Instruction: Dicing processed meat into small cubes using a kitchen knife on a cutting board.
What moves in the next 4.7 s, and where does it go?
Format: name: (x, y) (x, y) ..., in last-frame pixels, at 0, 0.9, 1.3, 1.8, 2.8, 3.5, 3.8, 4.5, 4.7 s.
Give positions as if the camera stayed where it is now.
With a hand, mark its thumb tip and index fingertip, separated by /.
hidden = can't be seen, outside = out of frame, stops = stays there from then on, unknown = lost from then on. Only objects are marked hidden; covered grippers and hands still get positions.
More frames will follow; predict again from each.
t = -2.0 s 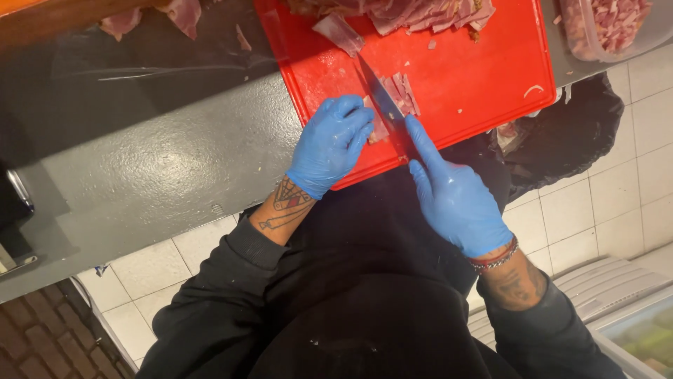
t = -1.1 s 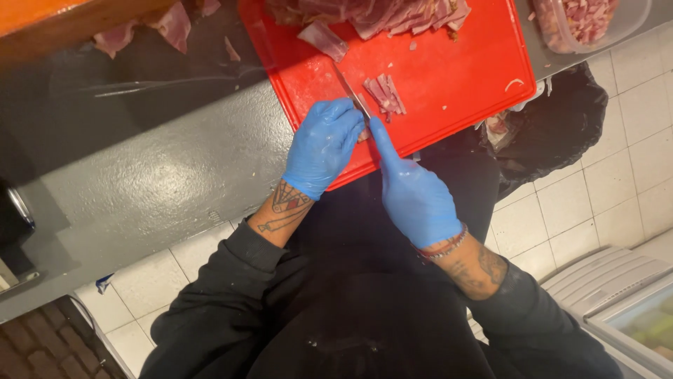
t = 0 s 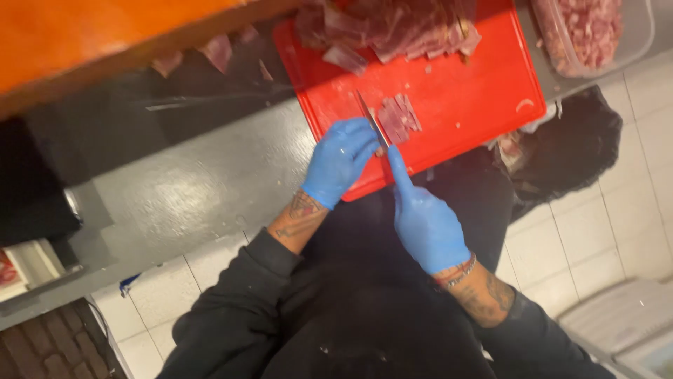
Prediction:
kitchen knife: (381, 132) (376, 123) (375, 121) (374, 116) (463, 146) (631, 284) (596, 227) (526, 203) (483, 163)
portion of ham being diced: (394, 120) (395, 124) (396, 124) (399, 125) (435, 137) (435, 137) (435, 137) (430, 129) (425, 132)
fatty ham trimming: hidden hidden hidden hidden (378, 116) (635, 195) hidden hidden hidden
left hand: (377, 143)/(375, 139) (374, 146)/(371, 134) (376, 150)/(375, 138) (376, 148)/(373, 132) (366, 138)/(367, 122) (579, 221)/(588, 188) (424, 148)/(378, 102) (413, 145)/(429, 92) (404, 115)/(399, 74)
right hand: (399, 192)/(394, 149) (397, 181)/(389, 139) (400, 178)/(389, 137) (396, 170)/(389, 128) (464, 193)/(477, 149) (602, 310)/(616, 290) (572, 269)/(590, 238) (518, 257)/(529, 214) (489, 214)/(492, 174)

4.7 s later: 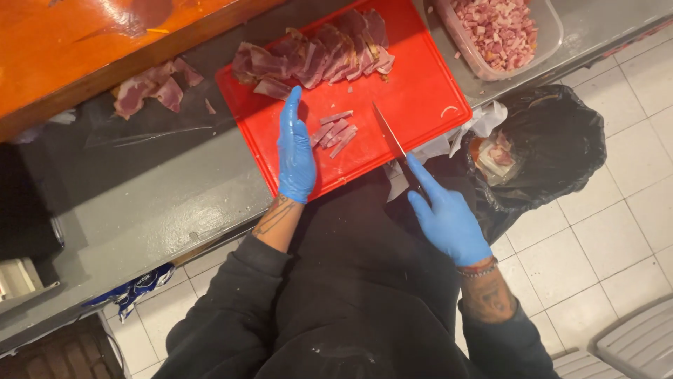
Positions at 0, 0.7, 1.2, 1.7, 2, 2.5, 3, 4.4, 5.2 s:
kitchen knife: (399, 153) (377, 140) (361, 143) (362, 138) (361, 129) (353, 138) (339, 125) (342, 136) (337, 137)
portion of ham being diced: (334, 134) (349, 141) (345, 139) (343, 144) (337, 140) (340, 138) (338, 141) (331, 145) (327, 145)
left hand: (304, 122)/(301, 90) (356, 153)/(350, 109) (347, 154)/(343, 114) (344, 159)/(344, 125) (339, 157)/(338, 131) (340, 152)/(338, 129) (337, 153)/(334, 135) (330, 149)/(323, 144) (332, 151)/(322, 146)
right hand: (414, 199)/(411, 161) (393, 187)/(390, 151) (376, 188)/(373, 151) (375, 185)/(376, 148) (385, 182)/(377, 141) (380, 181)/(373, 148) (358, 169)/(355, 134) (370, 181)/(362, 146) (366, 181)/(357, 146)

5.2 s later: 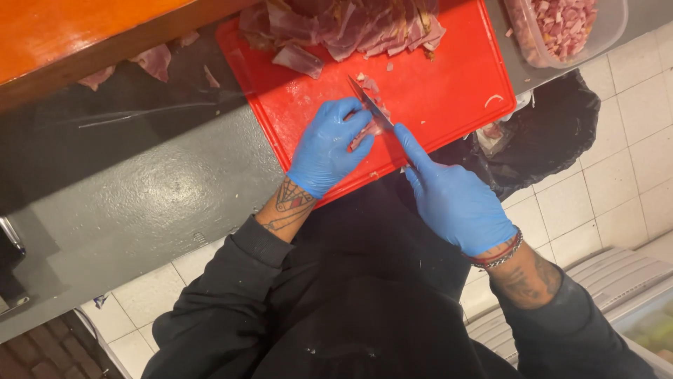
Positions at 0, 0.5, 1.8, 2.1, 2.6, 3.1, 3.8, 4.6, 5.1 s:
kitchen knife: (383, 118) (377, 100) (378, 121) (373, 120) (378, 106) (365, 128) (373, 124) (350, 97) (366, 136)
portion of ham being diced: (368, 126) (366, 124) (368, 115) (365, 114) (366, 119) (368, 107) (367, 108) (370, 98) (368, 104)
left hand: (373, 134)/(363, 127) (375, 139)/(369, 116) (368, 140)/(364, 121) (365, 137)/(361, 127) (367, 138)/(361, 118) (363, 139)/(361, 130) (364, 147)/(359, 120) (363, 146)/(358, 130) (355, 141)/(352, 132)
right hand: (415, 176)/(404, 131) (401, 153)/(395, 113) (407, 178)/(399, 134) (403, 183)/(393, 138) (403, 159)/(396, 118) (395, 179)/(386, 136) (401, 181)/(394, 139) (373, 154)/(368, 110) (392, 196)/(383, 150)

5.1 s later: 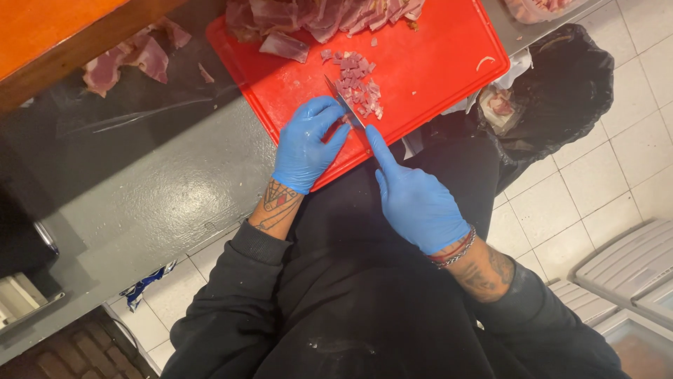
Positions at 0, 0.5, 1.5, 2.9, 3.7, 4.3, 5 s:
kitchen knife: (354, 117) (347, 109) (370, 137) (491, 168) (513, 172) (496, 162) (408, 133)
portion of ham being diced: (357, 88) (358, 85) (353, 83) (383, 43) hidden hidden hidden
left hand: (348, 126)/(344, 117) (349, 128)/(343, 116) (338, 116)/(331, 109) (392, 44)/(380, 55) outside (345, 103)/(343, 72) (305, 84)/(336, 71)
right hand: (385, 174)/(373, 130) (380, 166)/(363, 121) (419, 195)/(389, 145) (487, 221)/(500, 176) (506, 217)/(523, 186) (503, 207)/(507, 163) (423, 160)/(413, 127)

